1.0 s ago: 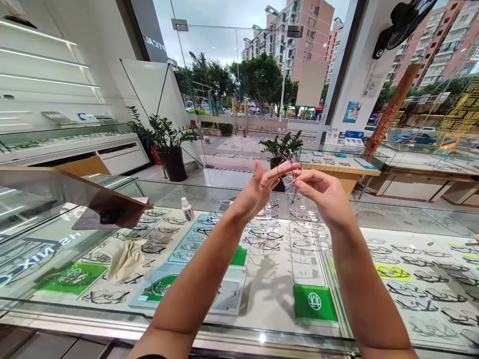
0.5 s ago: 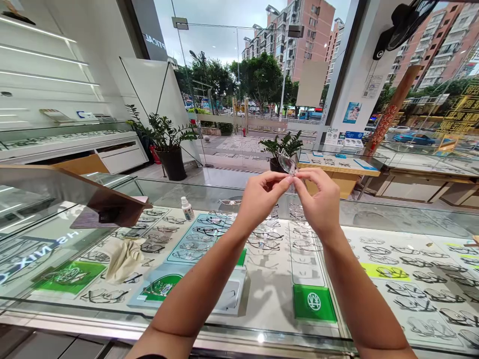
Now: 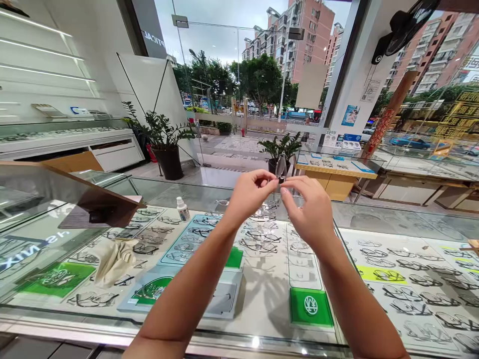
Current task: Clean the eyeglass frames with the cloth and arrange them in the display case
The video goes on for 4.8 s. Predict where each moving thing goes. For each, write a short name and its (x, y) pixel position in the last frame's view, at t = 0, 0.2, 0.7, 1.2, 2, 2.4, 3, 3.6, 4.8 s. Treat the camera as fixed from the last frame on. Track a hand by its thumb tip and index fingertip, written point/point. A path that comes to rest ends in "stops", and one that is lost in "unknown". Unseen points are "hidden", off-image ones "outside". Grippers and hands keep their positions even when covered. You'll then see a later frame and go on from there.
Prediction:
thin-framed eyeglasses: (281, 175) (263, 189) (230, 203) (234, 206) (247, 198) (257, 192) (275, 213) (282, 219) (283, 222)
left hand: (279, 183)/(277, 186) (261, 188)/(259, 190) (220, 205)/(222, 204) (223, 208)/(226, 208) (234, 196)/(229, 194) (257, 192)/(255, 195) (276, 216)/(273, 216) (284, 223)/(278, 222) (285, 226)/(279, 224)
right hand: (284, 190)/(281, 189) (293, 188)/(293, 184) (308, 178)/(307, 203) (338, 172)/(317, 207) (349, 177)/(319, 212) (305, 189)/(301, 215) (285, 222)/(292, 217) (284, 223)/(297, 218) (282, 227)/(294, 220)

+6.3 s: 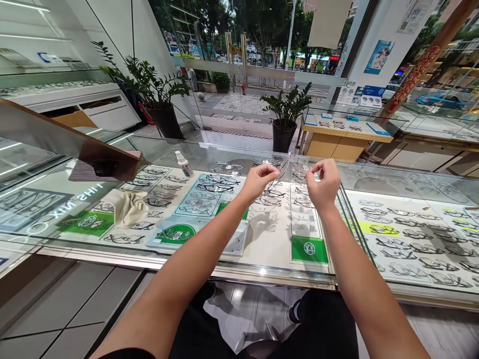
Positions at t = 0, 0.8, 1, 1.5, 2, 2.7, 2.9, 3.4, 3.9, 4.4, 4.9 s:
thin-framed eyeglasses: (281, 171) (288, 174) (288, 174) (286, 172) (288, 170) (287, 170) (287, 171) (283, 178) (291, 176) (297, 175) (301, 177)
small white spray bottle: (183, 165) (183, 165) (183, 165) (183, 165) (183, 165) (183, 165) (183, 165) (183, 165) (182, 165) (188, 166) (190, 143)
left hand: (283, 174)/(278, 175) (289, 179)/(283, 179) (288, 177)/(282, 177) (281, 170)/(277, 170) (276, 165)/(271, 165) (282, 170)/(277, 169) (285, 174)/(280, 173) (282, 179)/(281, 178) (207, 149)/(195, 137) (195, 163)/(184, 163) (196, 140)/(192, 139)
right hand: (309, 172)/(314, 176) (285, 177)/(298, 179) (285, 177)/(299, 178) (290, 174)/(304, 177) (296, 172)/(308, 177) (293, 174)/(298, 178) (285, 178)/(287, 174) (277, 183)/(274, 180) (289, 178)/(285, 178) (295, 176)/(290, 178) (299, 172)/(294, 176)

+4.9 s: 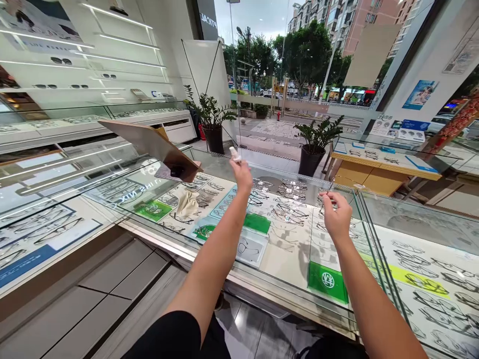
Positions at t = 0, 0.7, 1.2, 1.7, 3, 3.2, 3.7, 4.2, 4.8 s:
thin-framed eyeglasses: (326, 198) (323, 196) (312, 204) (314, 203) (329, 195) (327, 193) (327, 195) (326, 196) (329, 198)
small white spray bottle: (237, 159) (285, 188) (294, 190) (295, 190) (237, 165) (224, 172) (227, 175) (227, 175) (229, 178)
left hand: (244, 157)/(241, 156) (281, 169)/(287, 198) (301, 183)/(291, 204) (302, 184)/(292, 205) (242, 165)/(235, 169) (231, 177)/(226, 174) (233, 179)/(228, 177) (237, 175)/(226, 167) (198, 208)/(180, 204)
right hand: (326, 194)/(320, 197) (318, 199)/(311, 203) (310, 201)/(305, 207) (313, 200)/(308, 206) (328, 193)/(321, 196) stops

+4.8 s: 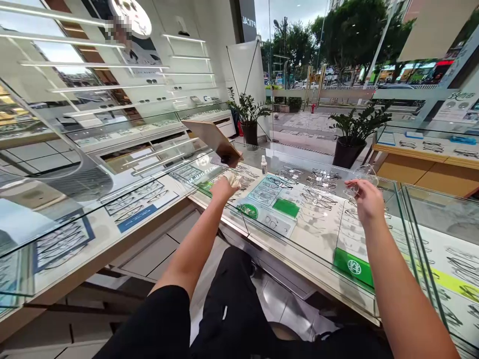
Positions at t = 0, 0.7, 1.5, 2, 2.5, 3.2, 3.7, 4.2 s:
thin-framed eyeglasses: (358, 183) (351, 188) (352, 187) (355, 186) (364, 177) (355, 177) (336, 192) (334, 187)
beige cleaning cloth: (232, 182) (224, 183) (238, 171) (251, 158) (328, 169) (333, 180) (323, 188) (328, 184)
left hand: (240, 186)/(227, 182) (231, 178)/(228, 181) unknown
right hand: (356, 181)/(351, 182) (349, 185)/(345, 186) (348, 182)/(343, 186) (354, 181)/(349, 185) (363, 176)/(355, 181) (354, 178)/(349, 182) (336, 189)/(335, 195) (335, 186)/(332, 193)

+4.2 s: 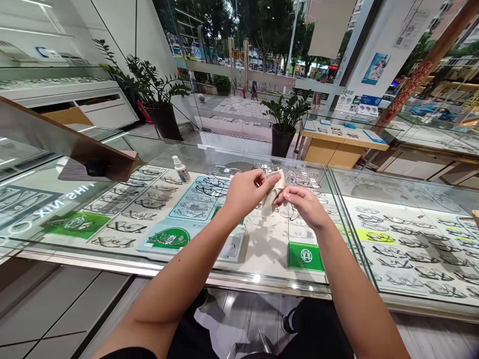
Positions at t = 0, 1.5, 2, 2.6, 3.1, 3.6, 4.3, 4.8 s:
thin-framed eyeglasses: (280, 195) (276, 193) (276, 195) (274, 196) (277, 195) (279, 179) (272, 196) (274, 195)
beige cleaning cloth: (273, 191) (285, 183) (287, 186) (283, 186) (285, 185) (273, 173) (263, 226) (263, 232)
left hand: (279, 178)/(262, 191) (276, 169)/(276, 182) (282, 176)/(277, 188) (277, 171)/(276, 187) (277, 171)/(275, 185) (265, 159)/(269, 163) (275, 207)/(260, 214) (281, 212)/(264, 216)
right hand: (281, 195)/(279, 204) (277, 195)/(271, 199) (277, 196)/(275, 201) (275, 195)/(273, 198) (274, 196)/(272, 198) (290, 185)/(283, 191) (291, 216)/(290, 223) (292, 206)/(284, 215)

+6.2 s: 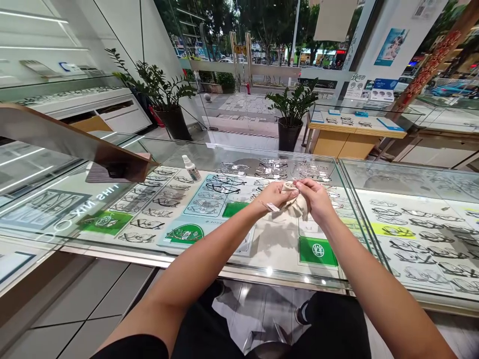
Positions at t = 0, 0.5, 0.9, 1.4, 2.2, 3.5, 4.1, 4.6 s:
beige cleaning cloth: (292, 203) (293, 200) (294, 197) (284, 185) (281, 196) (288, 186) (293, 183) (293, 183)
left hand: (305, 197)/(296, 195) (301, 195)/(296, 194) (296, 184)/(288, 197) (286, 174)/(286, 181) (291, 196)/(286, 193) (292, 177)/(290, 185) (293, 182)/(292, 183) (293, 180)/(292, 181)
right hand: (296, 184)/(298, 186) (298, 182)/(299, 185) (304, 178)/(304, 182) (296, 186)/(295, 190) (291, 196)/(294, 198) (290, 192)/(291, 193) (293, 191)/(294, 192) (295, 189)/(293, 193)

